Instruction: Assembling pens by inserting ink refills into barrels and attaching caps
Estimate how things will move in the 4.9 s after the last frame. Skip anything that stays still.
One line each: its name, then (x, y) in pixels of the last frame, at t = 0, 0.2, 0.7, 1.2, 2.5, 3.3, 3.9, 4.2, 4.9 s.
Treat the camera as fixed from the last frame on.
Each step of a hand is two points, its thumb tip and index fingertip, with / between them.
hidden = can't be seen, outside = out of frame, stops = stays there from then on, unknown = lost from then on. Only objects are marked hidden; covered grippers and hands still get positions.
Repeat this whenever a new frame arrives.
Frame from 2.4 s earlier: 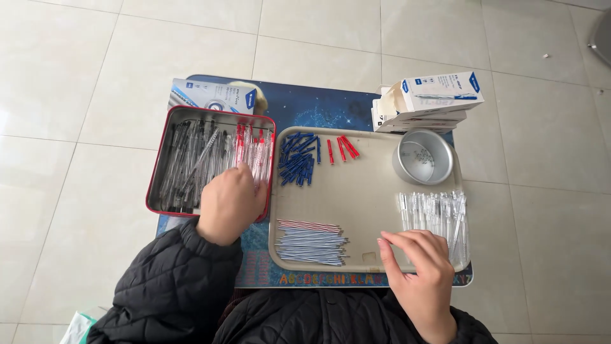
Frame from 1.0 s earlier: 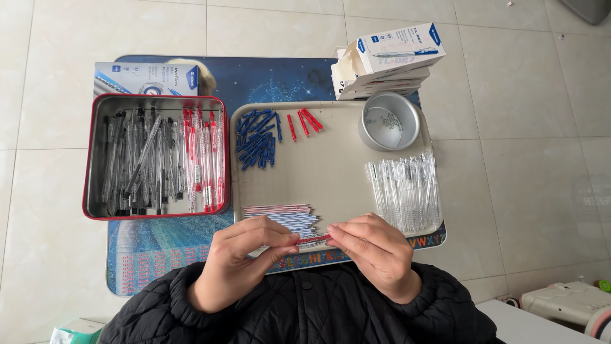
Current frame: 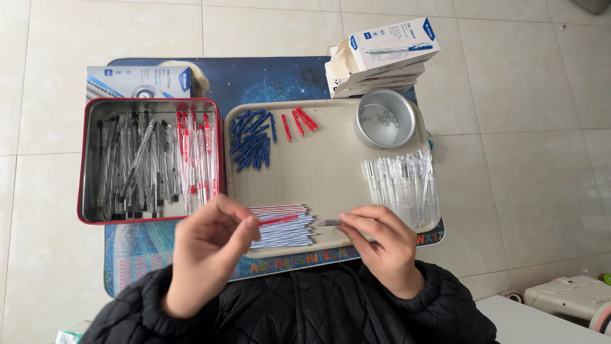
clear pen barrel: (342, 224) (347, 212) (356, 205) (358, 191) (391, 186) (361, 197) hidden hidden hidden
red pen cap: (277, 221) (281, 150) (295, 126) stops
red ink refill: hidden hidden hidden (312, 218) (284, 204) (274, 207) (274, 207) (274, 207) hidden
clear pen barrel: hidden hidden hidden hidden hidden hidden (180, 159) (184, 156) (307, 218)
left hand: (254, 221)/(251, 227) (287, 166)/(273, 177) (332, 180)/(328, 194) (293, 231)/(301, 229) (257, 222)/(265, 205) (187, 169)/(172, 174) (183, 173)/(169, 178) (203, 177)/(188, 185) (274, 257)/(280, 253)
right hand: (341, 224)/(343, 216) (356, 211)/(354, 207) (363, 202)/(351, 208) (341, 196)/(328, 207) (385, 184)/(395, 175) (368, 196)/(375, 177) (360, 192)/(374, 209) (356, 195)/(367, 211) (339, 253)/(337, 228)

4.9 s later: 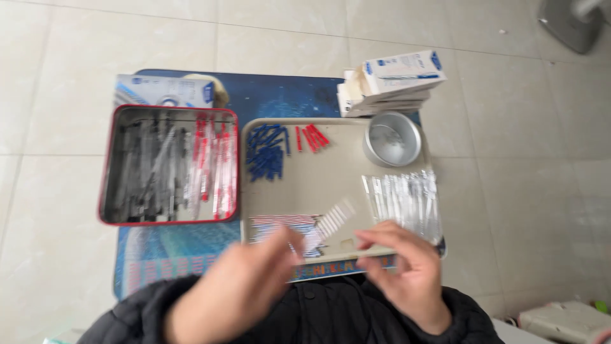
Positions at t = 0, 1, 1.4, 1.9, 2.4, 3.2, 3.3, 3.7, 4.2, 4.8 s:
clear pen barrel: (327, 225) (379, 242) (380, 246) (388, 242) (382, 250) (376, 244) (371, 232) (395, 214) (415, 228) (396, 222)
red pen cap: hidden (318, 251) (322, 253) (344, 258) (336, 258) (320, 249) (316, 239) (317, 167) (308, 145) (308, 145)
left hand: (295, 262)/(299, 258) (305, 263)/(304, 254) (310, 262)/(307, 258) (338, 275)/(334, 266) (324, 272)/(321, 259) (314, 250)/(309, 260) (305, 239)/(303, 251) (322, 183)/(308, 194) (346, 185)/(341, 201) (307, 240)/(310, 246)
right hand: (358, 259)/(355, 236) (389, 245)/(382, 231) (382, 250)/(378, 237) (356, 260)/(349, 249) (370, 259)/(351, 244) (368, 250)/(355, 241) (378, 233)/(366, 229) (398, 215)/(385, 209) (393, 228)/(379, 221) (371, 224)/(357, 226)

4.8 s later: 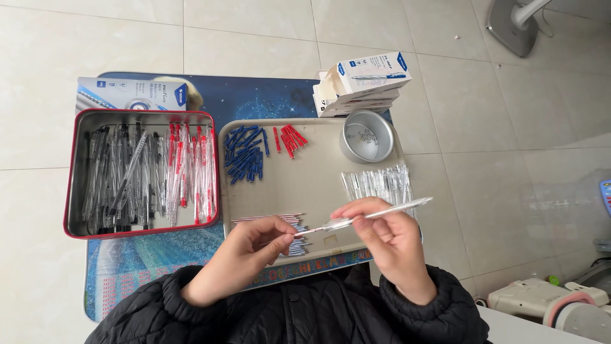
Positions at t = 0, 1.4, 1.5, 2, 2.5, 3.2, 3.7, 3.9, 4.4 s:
clear pen barrel: (378, 213) (385, 147) (377, 172) (359, 196) (350, 203) hidden hidden hidden hidden
red ink refill: (310, 231) (273, 214) (275, 214) (271, 215) (271, 215) hidden hidden hidden hidden
clear pen barrel: hidden hidden hidden hidden hidden (293, 238) (313, 251) (312, 244) (331, 242)
red pen cap: hidden hidden hidden hidden hidden (220, 240) (245, 253) (253, 250) (303, 245)
left hand: (293, 239)/(296, 245) (253, 232)/(261, 214) (254, 232)/(263, 212) (260, 230)/(267, 216) (188, 177)/(162, 183) (274, 245)/(265, 240) (291, 259)/(286, 251) (284, 251)/(282, 249) (292, 247)/(291, 245)
right hand: (355, 217)/(342, 221) (387, 160)/(381, 155) (382, 186)/(377, 168) (359, 209)/(370, 207) (353, 214)/(364, 211) (336, 249)/(340, 226) (337, 257)/(348, 244) (344, 241)/(352, 232) (331, 244)/(328, 227)

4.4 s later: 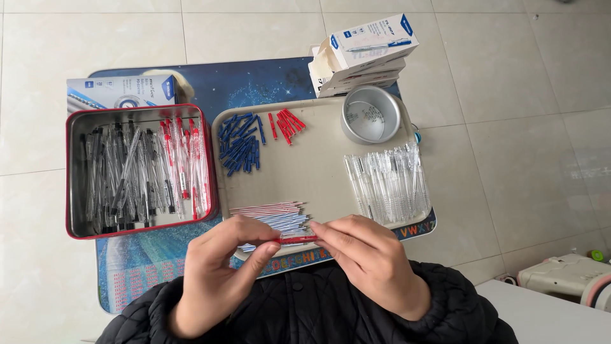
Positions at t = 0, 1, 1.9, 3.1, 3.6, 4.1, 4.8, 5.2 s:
clear pen barrel: (320, 238) (322, 227) (356, 197) (399, 181) (439, 146) (412, 107) (414, 171) (400, 174)
red pen cap: (294, 240) (289, 231) (272, 121) (278, 134) stops
red ink refill: hidden hidden hidden (294, 216) (304, 209) (300, 197) (310, 200) (292, 180)
left hand: (276, 245)/(276, 242) (271, 228)/(271, 238) (287, 146)/(280, 145) (287, 226)/(293, 229) (298, 219)/(304, 217) (292, 208)/(299, 205) (303, 207)/(308, 207) (284, 189)/(284, 191)
right hand: (321, 239)/(315, 222) (322, 225)/(316, 220) (356, 195)/(348, 192) (383, 187)/(376, 175) (413, 147)/(408, 145) (397, 113)/(399, 117) (408, 179)/(415, 177) (400, 183)/(410, 179)

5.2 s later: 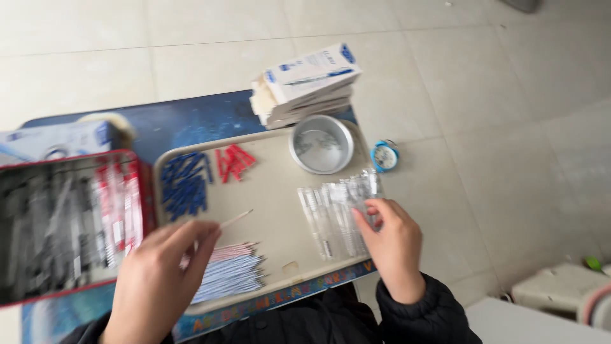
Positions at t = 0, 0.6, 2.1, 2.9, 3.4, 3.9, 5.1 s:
red ink refill: (221, 226) (219, 247) (176, 260) hidden hidden hidden hidden
clear pen barrel: hidden hidden hidden hidden (134, 319) (232, 321) (270, 324)
red pen cap: hidden hidden hidden hidden (93, 285) (159, 320) (212, 337)
left hand: (214, 237)/(215, 239) (185, 277)/(214, 242) (139, 317)/(161, 245) (97, 214)/(96, 218) (94, 312)/(115, 308) (176, 332)/(171, 302) outside/(193, 342)
right hand: (355, 212)/(366, 207) (284, 264)/(280, 246) (256, 271)/(231, 223) (271, 250)/(242, 224) (217, 321)/(212, 275) (219, 335)/(216, 320) outside/(241, 329)

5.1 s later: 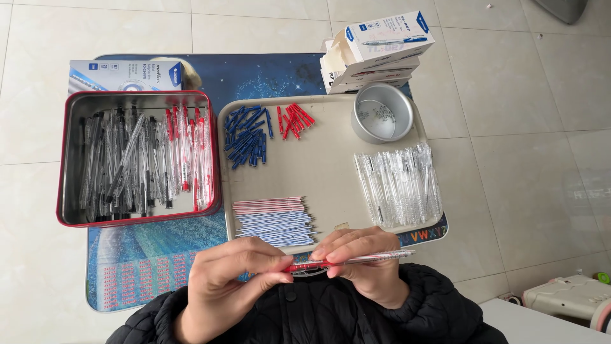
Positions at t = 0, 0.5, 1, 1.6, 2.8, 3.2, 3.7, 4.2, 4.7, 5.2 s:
clear pen barrel: (363, 258) (360, 230) (380, 217) (393, 222) (361, 219) (427, 148) (400, 145) (372, 190) (360, 195) hidden
red pen cap: (305, 265) (324, 237) (310, 219) (281, 115) (276, 122) stops
red ink refill: hidden hidden hidden hidden (299, 223) (274, 197) (272, 196) (268, 201) (268, 201) hidden
clear pen with red cap: hidden hidden hidden hidden hidden hidden hidden hidden (179, 152) (300, 203)
left hand: (290, 281)/(288, 266) (279, 247)/(275, 255) (292, 230)/(290, 223) (278, 147)/(287, 142) (283, 232)/(288, 230) (257, 207)/(258, 203) (249, 210)/(257, 200) (228, 213)/(239, 201) (180, 165)/(168, 170) (269, 243)/(275, 248)
right hand: (329, 276)/(329, 262) (349, 239)/(348, 230) (373, 221)/(371, 215) (375, 227)/(371, 218) (325, 224)/(322, 222) (391, 139)/(396, 139) (406, 162)/(413, 177) (379, 196)/(380, 188) (376, 193)/(382, 185) (346, 243)/(338, 221)

